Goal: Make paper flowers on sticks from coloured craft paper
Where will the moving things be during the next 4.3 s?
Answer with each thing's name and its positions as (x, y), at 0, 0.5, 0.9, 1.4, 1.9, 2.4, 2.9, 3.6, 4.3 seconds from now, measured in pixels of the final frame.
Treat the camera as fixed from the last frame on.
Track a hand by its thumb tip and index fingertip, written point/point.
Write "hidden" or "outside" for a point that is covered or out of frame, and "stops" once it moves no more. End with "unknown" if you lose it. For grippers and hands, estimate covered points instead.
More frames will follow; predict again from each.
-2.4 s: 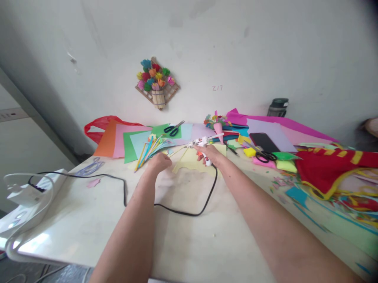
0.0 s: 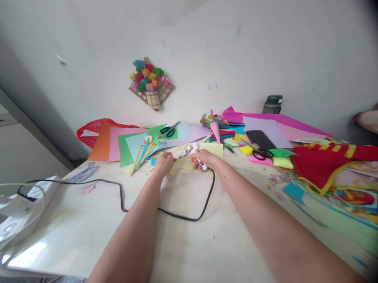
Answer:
white hot glue gun: (194, 150) (194, 150) (197, 148) (196, 149) (197, 147) (195, 150) (195, 149) (196, 148) (201, 144)
left hand: (173, 156)/(172, 154) (176, 157)/(176, 153) (178, 161)/(177, 156) (178, 168)/(182, 164) (171, 164)/(174, 159) (173, 167)/(174, 165) (173, 170)/(176, 169) (177, 168)/(178, 165) (184, 163)/(183, 157)
right hand: (187, 155)/(192, 161) (186, 156)/(191, 161) (190, 154)/(194, 159) (189, 155)/(194, 159) (191, 153)/(194, 158) (189, 156)/(192, 161) (188, 156)/(192, 161) (190, 154)/(193, 159) (193, 149)/(195, 155)

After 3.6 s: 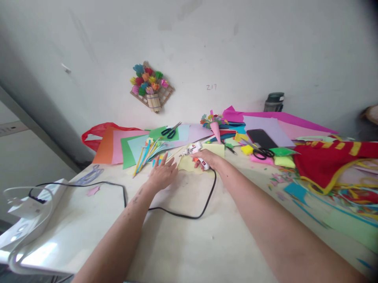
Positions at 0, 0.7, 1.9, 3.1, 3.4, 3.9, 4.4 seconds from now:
white hot glue gun: (196, 149) (200, 145) (203, 142) stops
left hand: (177, 169)/(178, 166) (184, 164)/(183, 158) (179, 157)/(180, 154) (187, 156)/(185, 153) (190, 156)/(187, 154) (188, 155)/(186, 150) (188, 153)/(187, 150)
right hand: (190, 155)/(193, 160) (193, 150)/(195, 156) (195, 146)/(196, 152) stops

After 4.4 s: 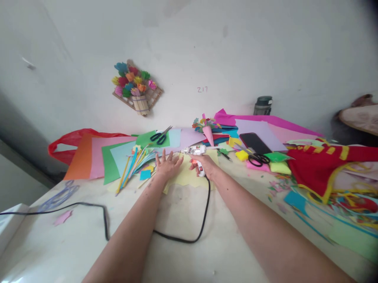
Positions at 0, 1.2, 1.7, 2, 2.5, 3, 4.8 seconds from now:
white hot glue gun: (198, 151) (199, 151) (199, 151) (199, 150) (200, 150) (201, 150) (90, 208)
left hand: (181, 162)/(180, 158) (180, 160)/(180, 153) (186, 159)/(184, 150) (184, 158)/(183, 152) (183, 156)/(181, 152) (174, 152)/(174, 146) unknown
right hand: (190, 155)/(191, 161) (191, 154)/(192, 160) (191, 154)/(192, 160) (192, 153)/(192, 160) (193, 153)/(192, 159) (194, 152)/(193, 159) (110, 204)/(103, 199)

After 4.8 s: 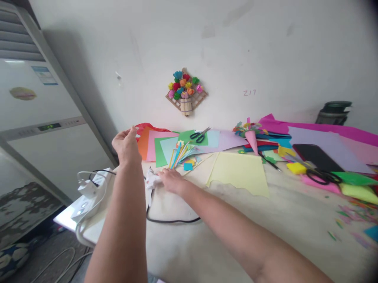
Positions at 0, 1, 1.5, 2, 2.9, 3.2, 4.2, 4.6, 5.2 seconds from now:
pale yellow paper sheet: (239, 172) (245, 167) (254, 157) (242, 154) (246, 165) (243, 163) (252, 166) stops
right hand: (164, 181)/(159, 176) (223, 175)/(222, 169) (236, 161)/(233, 159) (228, 166)/(233, 177) (227, 175)/(233, 179) (227, 174)/(234, 179) (229, 174)/(236, 179) (229, 174)/(231, 178) (229, 175)/(230, 177)

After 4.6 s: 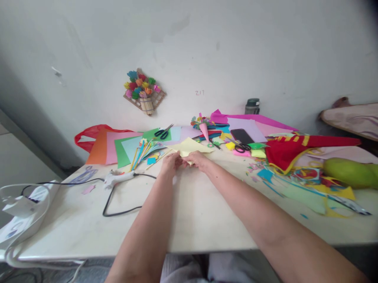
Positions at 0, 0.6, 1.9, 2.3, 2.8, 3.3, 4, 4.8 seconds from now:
left hand: (180, 152)/(179, 155) (177, 150)/(176, 152) (180, 148)/(179, 151) (180, 148)/(181, 151) (171, 149)/(172, 149) (166, 150)/(169, 149) (167, 148)/(172, 150) (175, 146)/(175, 149)
right hand: (182, 159)/(183, 162) (181, 160)/(182, 161) (185, 148)/(185, 150) (186, 149)/(187, 151) (186, 150)/(186, 152) (190, 148)/(190, 151) (192, 145)/(191, 149) (191, 145)/(189, 149)

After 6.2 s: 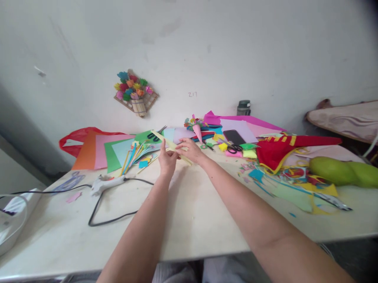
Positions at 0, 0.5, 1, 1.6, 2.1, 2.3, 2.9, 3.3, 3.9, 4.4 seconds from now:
black-handled scissors: (231, 147) (231, 147) (231, 147) (227, 143) (223, 140) (203, 142) (184, 155) (187, 151) (192, 159) (190, 162)
left hand: (179, 153)/(167, 140) (184, 154)/(175, 139) (172, 155)/(164, 145) (175, 149)/(172, 149) (174, 153)/(172, 153) (170, 152)/(168, 153) (169, 150)/(168, 152) (176, 153)/(175, 153) (168, 152)/(166, 152) (169, 153)/(168, 153)
right hand: (178, 151)/(176, 149) (186, 144)/(187, 147) (202, 149)/(203, 148) (231, 146)/(233, 145) (226, 144)/(228, 138) (197, 147)/(198, 143) (181, 162)/(182, 156) (182, 158)/(184, 152) (189, 160)/(193, 164) (187, 164)/(190, 168)

